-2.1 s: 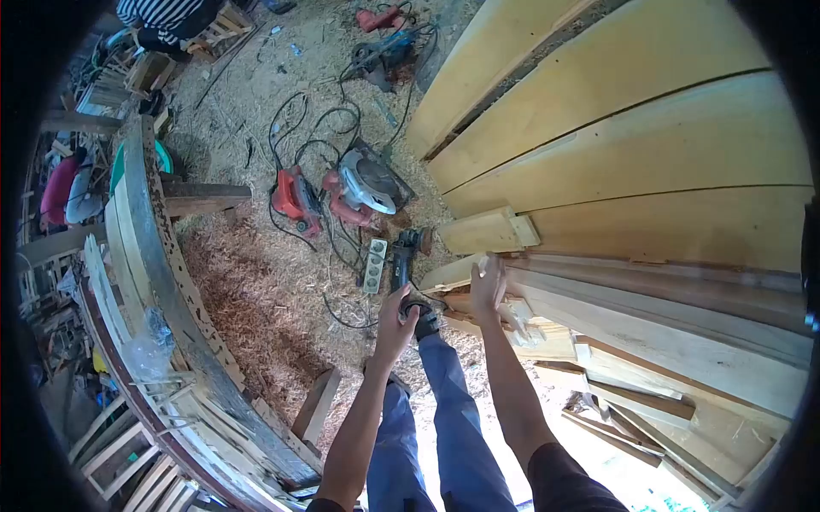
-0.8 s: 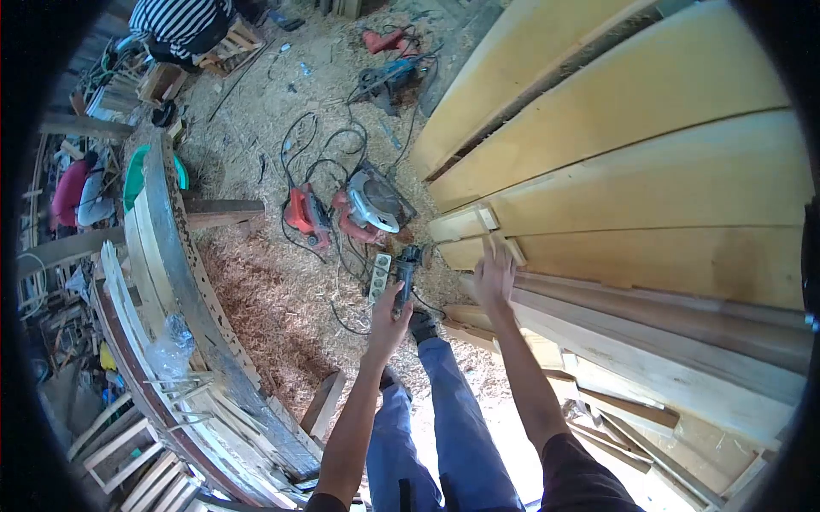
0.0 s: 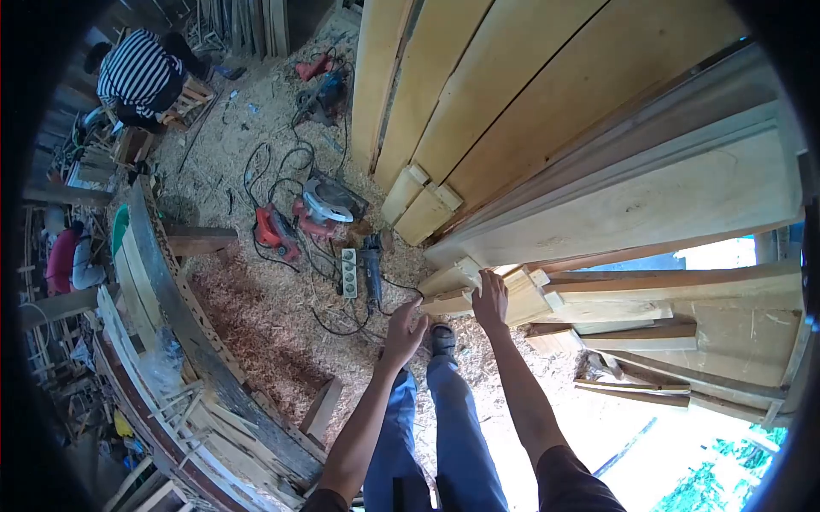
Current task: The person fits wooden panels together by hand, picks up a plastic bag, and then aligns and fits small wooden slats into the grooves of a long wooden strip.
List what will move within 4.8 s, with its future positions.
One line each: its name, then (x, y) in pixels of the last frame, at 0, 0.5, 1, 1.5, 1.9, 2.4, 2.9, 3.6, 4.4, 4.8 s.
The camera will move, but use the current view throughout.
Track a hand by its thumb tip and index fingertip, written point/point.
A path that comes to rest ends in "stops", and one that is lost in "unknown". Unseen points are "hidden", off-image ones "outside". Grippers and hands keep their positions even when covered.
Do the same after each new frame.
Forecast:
narrow wooden board with tenon: (445, 305) (445, 305) (449, 303) (430, 304) (388, 232) (369, 171) (383, 206) (423, 233) stops
wide wooden panel with two tenons: (447, 278) (447, 278) (447, 278) (447, 278) (447, 278) (447, 278) (447, 278) (447, 278) (441, 295) (388, 263)
left hand: (427, 316)/(419, 299) (447, 312)/(440, 300) (453, 306)/(445, 293) (408, 328)/(399, 313) (357, 307)/(346, 291) (329, 226)/(317, 214) (356, 226)/(345, 214) (360, 282)/(352, 266) (400, 295)/(393, 282) (345, 282)/(337, 268)
right hand: (476, 291)/(483, 270) (491, 295)/(494, 281) (472, 306)/(477, 289) (441, 307)/(441, 293) (399, 221)/(402, 207) (369, 154)/(370, 145) (398, 196)/(398, 184) (445, 237)/(444, 219) (467, 307)/(462, 306) (407, 248)/(399, 236)

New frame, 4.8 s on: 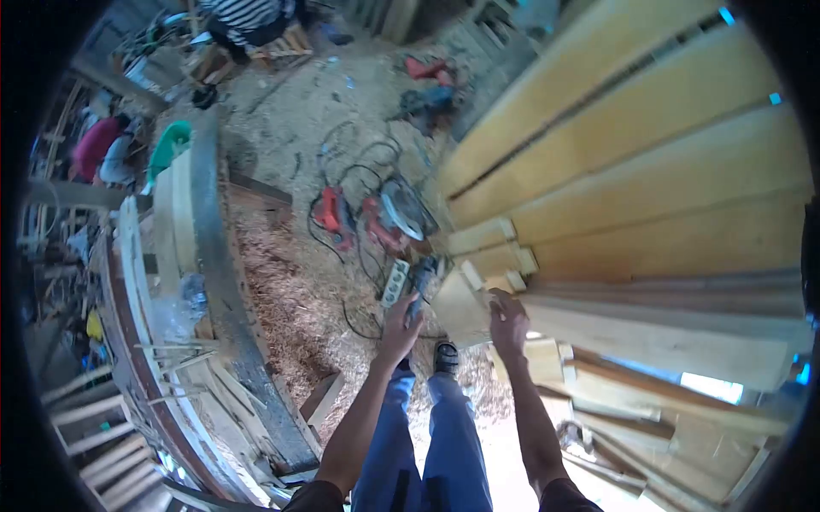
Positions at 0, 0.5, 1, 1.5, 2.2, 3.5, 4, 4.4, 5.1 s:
narrow wooden board with tenon: (502, 283) (502, 283) (502, 283) (502, 283) (466, 296) (493, 309) stops
wide wooden panel with two tenons: (461, 305) (459, 183) (456, 190) (462, 197) stops
wide wooden panel with two tenons: (543, 362) (543, 362) (543, 362) (543, 362) (543, 362) (543, 362) (543, 362) (543, 362) (531, 379)
left hand: (423, 313)/(416, 295) (411, 263)/(400, 246) (425, 245)/(414, 230) (443, 242)/(434, 226) (434, 318)/(428, 299) (456, 353)/(454, 336) (514, 374)/(514, 358) (543, 402)/(541, 388) (536, 419)/(533, 406)
right hand: (496, 306)/(493, 294) (481, 179)/(483, 167) (484, 178)/(483, 168) (507, 245)/(509, 232) (489, 314)/(492, 301) (509, 336)/(524, 316) (552, 381)/(561, 368) (561, 384)/(572, 367) (556, 395)/(561, 387)

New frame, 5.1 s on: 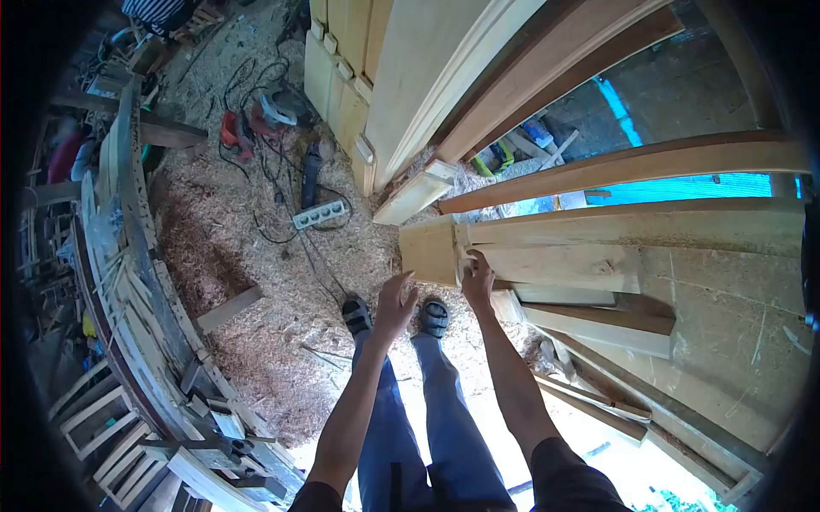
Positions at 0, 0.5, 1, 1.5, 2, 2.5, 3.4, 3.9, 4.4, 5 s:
wide wooden panel with two tenons: (433, 251) (464, 260) stops
narrow pale wooden board with tenon: (414, 195) (414, 195) (414, 195) (414, 194) (394, 228) (425, 287) (499, 302) (499, 302) (499, 302) hidden
left hand: (416, 289)/(410, 269) (445, 289)/(441, 273) (440, 285)/(435, 271) (404, 265)/(400, 250) (363, 258)/(360, 242) (404, 289)/(404, 271) (465, 337)/(463, 320) (396, 289)/(393, 271) (257, 241)/(253, 226) (211, 186)/(205, 182)
right hand: (466, 266)/(468, 253) (503, 277)/(506, 265) (513, 275)/(517, 260) (442, 201)/(446, 181) (395, 229)/(397, 215) (443, 304)/(451, 304) (512, 337)/(522, 324) (422, 317)/(424, 306) (286, 229)/(284, 214) (251, 140)/(255, 124)

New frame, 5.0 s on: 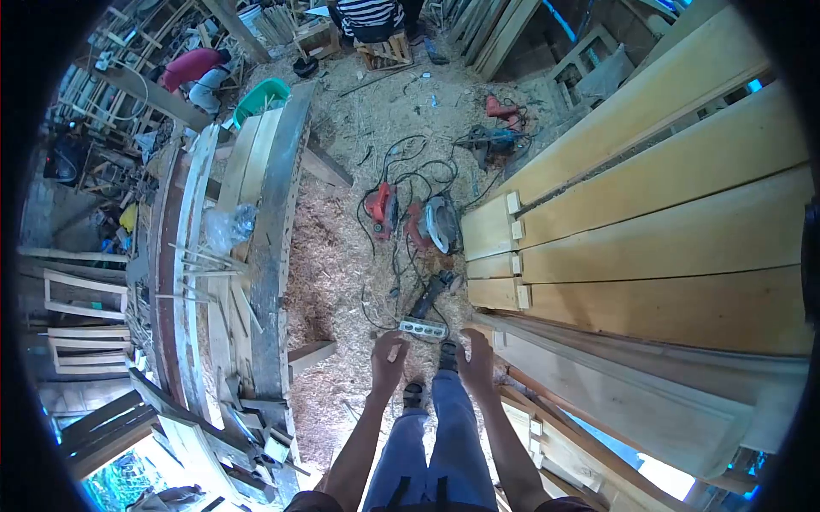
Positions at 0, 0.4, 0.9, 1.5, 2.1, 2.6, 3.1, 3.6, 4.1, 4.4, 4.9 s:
clear plastic bag: (229, 227) (229, 227) (229, 227) (229, 227) (229, 227) (237, 222) (229, 223) (222, 236) (244, 239) (232, 237) (256, 240)
left hand: (406, 346)/(403, 340) (398, 328)/(388, 311) (290, 328)/(280, 315) (228, 246)/(218, 235) (217, 245)/(207, 240) (228, 231)/(218, 222) (221, 232)/(214, 225) (208, 249)/(202, 235) (233, 241)/(225, 225) (219, 248)/(217, 229) (254, 261)/(241, 234)
right hand: (460, 346)/(465, 331) (444, 333)/(446, 322) (338, 330)/(335, 318) (258, 243)/(263, 236) (270, 250)/(276, 245) (235, 218)/(236, 215) (219, 208)/(221, 196) (221, 221)/(215, 212) (239, 232)/(232, 218) (228, 229)/(215, 223) (251, 249)/(241, 229)

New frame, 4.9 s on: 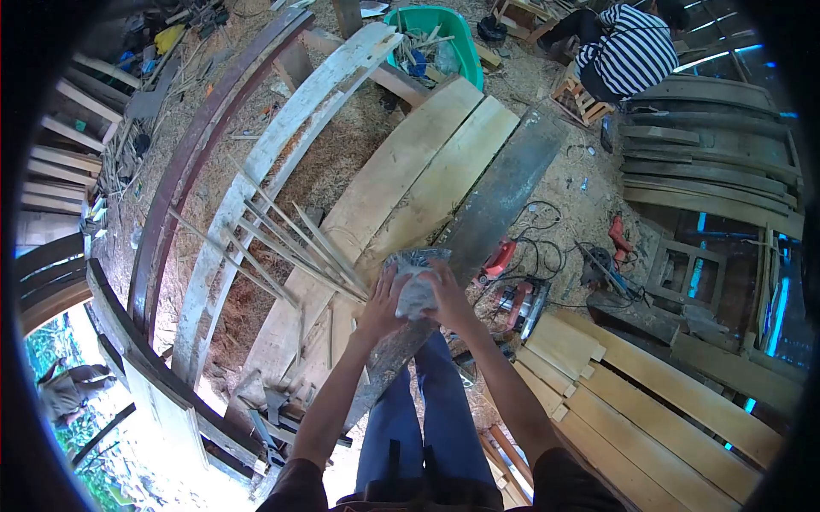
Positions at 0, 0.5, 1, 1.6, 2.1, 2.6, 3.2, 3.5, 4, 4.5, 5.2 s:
clear plastic bag: (415, 284) (421, 302) (419, 305) (428, 307) (480, 351) (685, 364) (727, 358) (738, 315) (781, 305) stops
left hand: (410, 319)/(410, 276) (405, 318)/(417, 290) (402, 322)/(415, 294) (404, 316)/(420, 294) (457, 360)/(485, 342) (670, 353)/(698, 348) (726, 338)/(736, 348) (737, 299)/(743, 308) (781, 290)/(785, 299) (771, 292)/(774, 294) (756, 303)/(753, 308)
right hand: (422, 312)/(420, 277) (430, 315)/(432, 296) (432, 321)/(423, 300) (438, 326)/(437, 301) (491, 372)/(502, 352) (675, 386)/(694, 370) (714, 373)/(729, 367) (730, 327)/(740, 324) (778, 308)/(783, 313) (770, 300)/(776, 308) (751, 316)/(751, 325)

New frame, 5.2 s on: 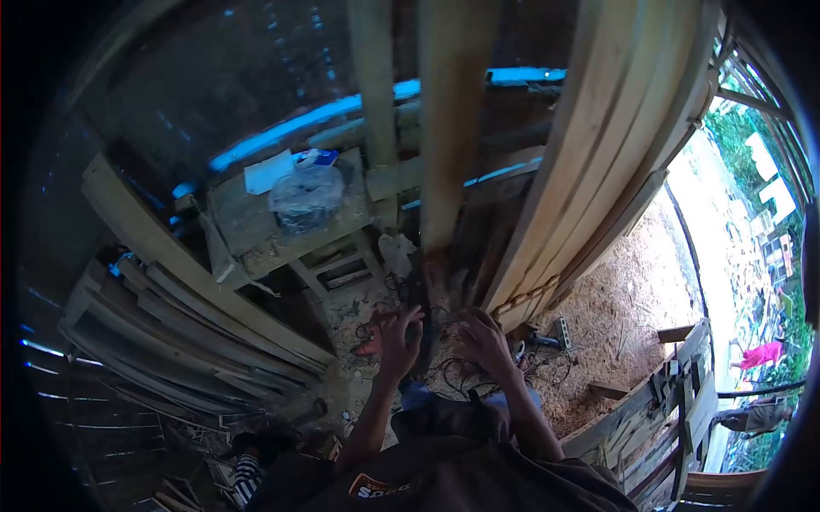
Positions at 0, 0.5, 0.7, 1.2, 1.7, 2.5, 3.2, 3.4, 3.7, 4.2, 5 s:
whitish rectangular block: hidden (671, 368) (671, 368) (671, 368) (671, 368) (673, 373) (664, 397) (666, 396) (671, 396) (671, 396) hidden
brown wooden block: hidden hidden hidden hidden hidden hidden (674, 376) (676, 376) (685, 378) (709, 376) (717, 378)
left hand: (419, 322)/(419, 309) (580, 332)/(575, 321) (634, 332)/(631, 323) (693, 351)/(692, 345) (675, 363)/(679, 366) (676, 367)/(680, 376) (678, 364)/(679, 368) (681, 362)/(683, 367) (687, 366)/(689, 370) (712, 368)/(712, 371) (718, 372)/(718, 375)
right hand: (462, 334)/(460, 313) (594, 334)/(594, 321) (643, 334)/(644, 325) (681, 375)/(684, 375) (668, 382)/(667, 393) (670, 367)/(674, 380) (664, 387)/(663, 402) (665, 387)/(666, 402) (685, 375)/(682, 385) (709, 374)/(706, 383) (718, 375)/(718, 387)

